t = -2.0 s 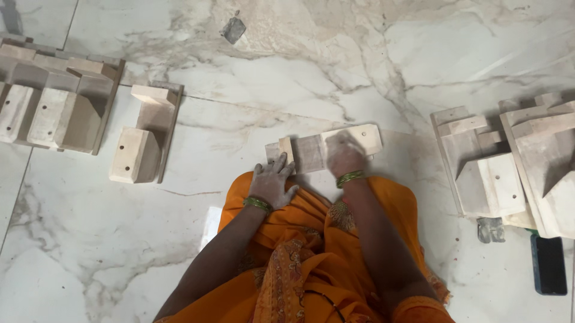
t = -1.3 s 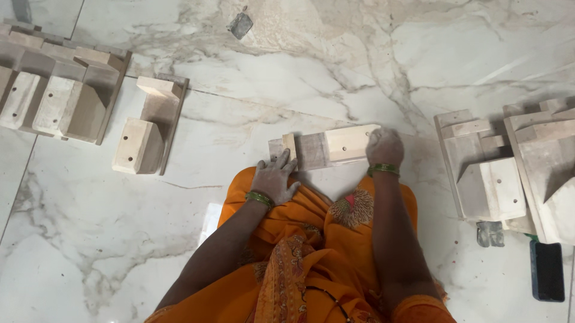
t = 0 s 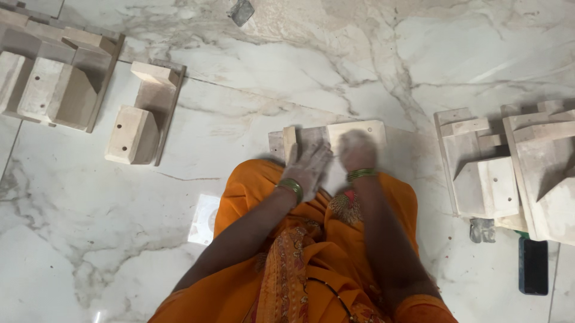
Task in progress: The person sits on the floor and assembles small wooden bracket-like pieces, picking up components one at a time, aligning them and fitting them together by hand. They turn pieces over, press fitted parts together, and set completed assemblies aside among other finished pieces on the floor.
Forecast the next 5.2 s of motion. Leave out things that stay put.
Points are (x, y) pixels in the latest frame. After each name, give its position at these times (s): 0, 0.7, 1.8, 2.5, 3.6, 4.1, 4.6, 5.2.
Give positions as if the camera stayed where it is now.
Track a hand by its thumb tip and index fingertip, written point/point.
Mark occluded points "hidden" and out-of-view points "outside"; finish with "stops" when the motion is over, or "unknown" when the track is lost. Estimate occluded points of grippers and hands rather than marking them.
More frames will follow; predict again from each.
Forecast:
left hand: (322, 177)/(331, 149) (312, 183)/(336, 156) (317, 182)/(334, 156) (314, 183)/(337, 155) stops
right hand: (350, 135)/(352, 138) (350, 131)/(353, 131) (340, 130)/(347, 136) (372, 132)/(375, 134) (375, 142)/(372, 143) (357, 143)/(359, 145) (344, 145)/(350, 148) (340, 139)/(352, 142)

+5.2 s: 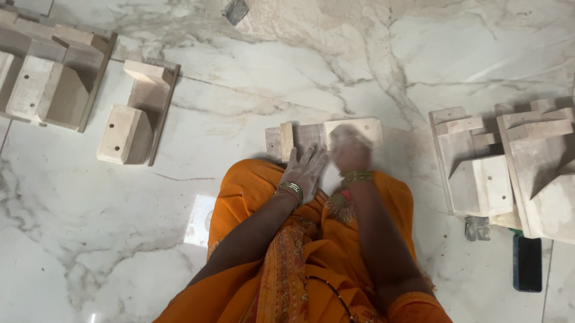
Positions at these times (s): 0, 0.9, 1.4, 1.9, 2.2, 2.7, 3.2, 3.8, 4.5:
right hand: (336, 138)/(347, 141) (360, 133)/(363, 132) (355, 135)/(359, 133) (353, 135)/(359, 132) (353, 135)/(358, 133) (352, 135)/(358, 133) (364, 127)/(367, 130) (352, 132)/(357, 130) (343, 122)/(350, 127)

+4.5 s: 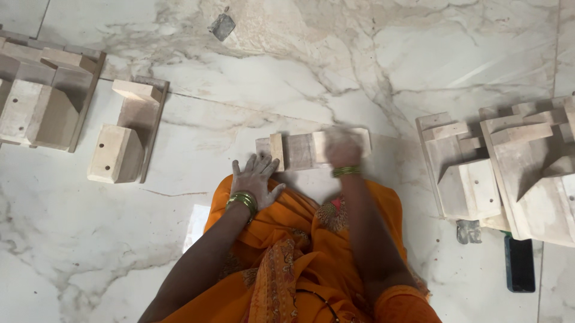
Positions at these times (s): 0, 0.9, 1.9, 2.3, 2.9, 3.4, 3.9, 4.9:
left hand: (282, 186)/(274, 161) (280, 183)/(273, 159) (278, 197)/(274, 170) (275, 197)/(268, 174) (273, 194)/(271, 165) (272, 194)/(269, 163) (271, 192)/(271, 166) (271, 194)/(275, 169)
right hand: (330, 134)/(338, 138) (375, 132)/(379, 135) (335, 146)/(334, 144) (282, 157)/(288, 155) (291, 157)/(292, 156) (282, 151)/(288, 148) (356, 137)/(356, 136) (325, 140)/(330, 143)

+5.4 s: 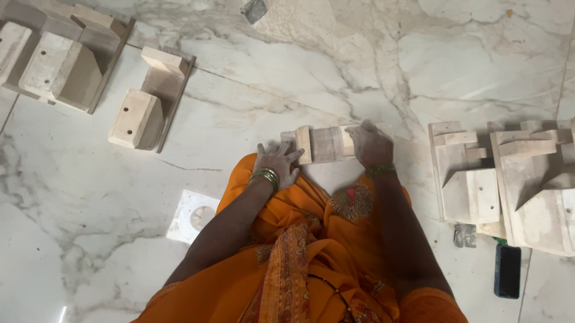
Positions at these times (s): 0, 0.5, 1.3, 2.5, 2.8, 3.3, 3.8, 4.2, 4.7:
pale wooden bracket with two-hole block: (337, 144) (339, 144) (343, 144) (342, 144) (343, 143) (342, 142) (342, 123) (319, 132) (320, 132)
left hand: (297, 172)/(301, 150) (297, 172)/(303, 150) (301, 173)/(305, 150) (299, 171)/(300, 148) (298, 172)/(300, 150) (303, 176)/(296, 169) (313, 175)/(308, 136) (299, 179)/(316, 149) (297, 177)/(316, 151)
right hand: (348, 134)/(351, 135) (373, 146)/(366, 145) (397, 153)/(403, 155) (333, 143)/(338, 141) (318, 138)/(313, 136) (381, 125)/(381, 123) (385, 130)/(388, 134) (346, 144)/(347, 137) (337, 160)/(336, 158)

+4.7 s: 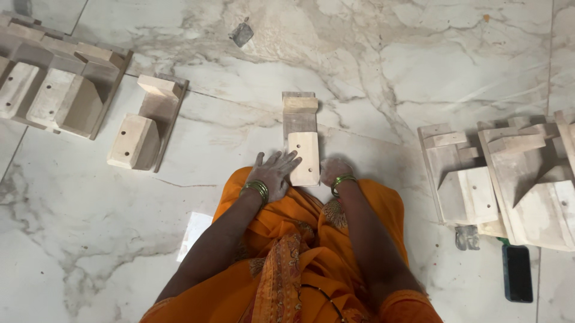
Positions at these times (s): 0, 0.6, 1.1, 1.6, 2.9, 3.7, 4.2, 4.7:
right hand: (325, 168)/(325, 166) (323, 151)/(324, 155) (325, 171)/(327, 177) (324, 170)/(327, 175) (321, 164)/(329, 173) (319, 154)/(325, 154) (321, 184)/(326, 184) (326, 159)/(328, 156)

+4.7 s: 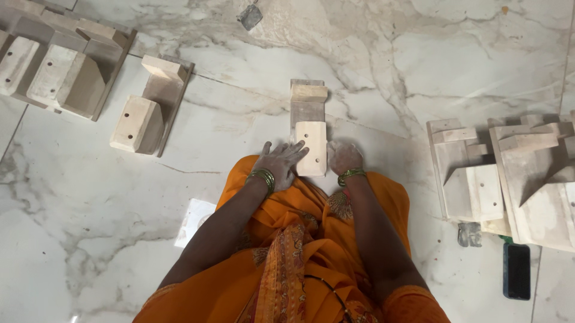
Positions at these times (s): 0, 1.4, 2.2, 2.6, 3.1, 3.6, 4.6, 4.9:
pale wooden bracket with two-hole block: (309, 128) (309, 132) (313, 126) (335, 103) (315, 122) (300, 144) (298, 139) (301, 139)
small grey sandpaper piece: hidden (337, 144) (360, 135) (393, 138) (352, 139) hidden hidden hidden
left hand: (289, 175)/(306, 148) (289, 179)/(305, 150) (306, 159)/(333, 158) (333, 127)/(351, 89) (315, 150)/(290, 104) (260, 145)/(261, 135) stops
right hand: (334, 150)/(335, 147) (338, 146)/(334, 146) (359, 134)/(355, 133) (393, 131)/(389, 129) (353, 142)/(351, 134) (307, 151)/(305, 145) (332, 138)/(341, 137) (318, 154)/(321, 152)

